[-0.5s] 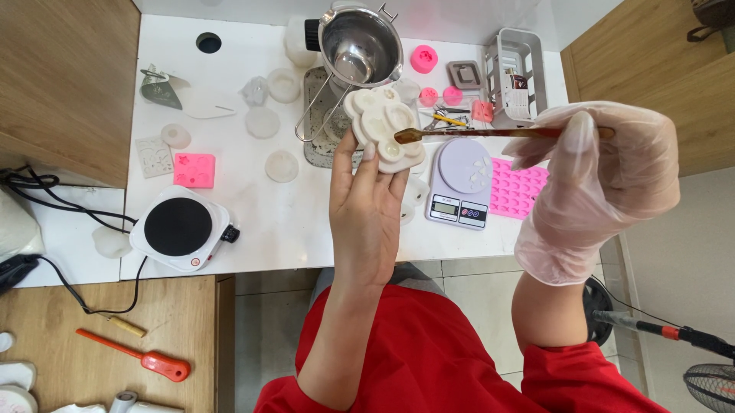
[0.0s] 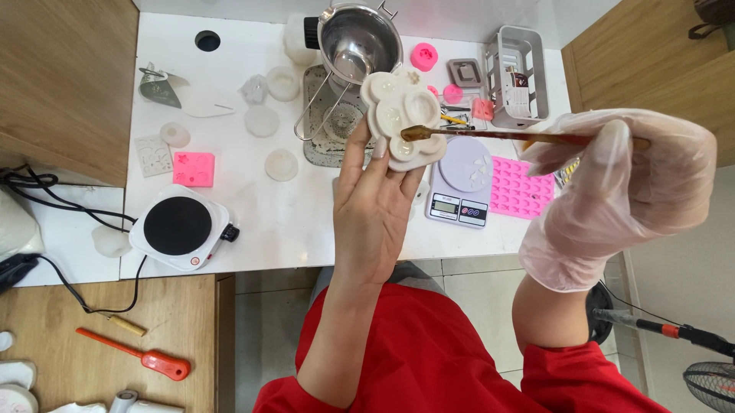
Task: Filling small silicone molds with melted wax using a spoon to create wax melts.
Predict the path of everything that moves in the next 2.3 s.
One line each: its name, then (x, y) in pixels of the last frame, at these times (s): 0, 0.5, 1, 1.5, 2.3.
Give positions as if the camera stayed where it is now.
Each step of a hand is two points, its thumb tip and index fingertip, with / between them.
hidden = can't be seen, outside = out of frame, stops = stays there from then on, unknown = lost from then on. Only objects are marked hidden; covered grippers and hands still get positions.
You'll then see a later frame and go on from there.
white silicone mold: (403, 118) (398, 114) (364, 111) (331, 111) (348, 166)
long gold spoon: (523, 137) (531, 117) (449, 34) (401, 51) (380, 51)
left hand: (384, 154)/(380, 110) (380, 149)/(378, 110) (350, 142)/(343, 104) (317, 138)/(313, 106) (326, 193)/(329, 160)
right hand: (613, 118)/(595, 123) (643, 87)/(631, 96) (503, 42)/(493, 42) (445, 43)/(438, 45) (406, 153)/(393, 153)

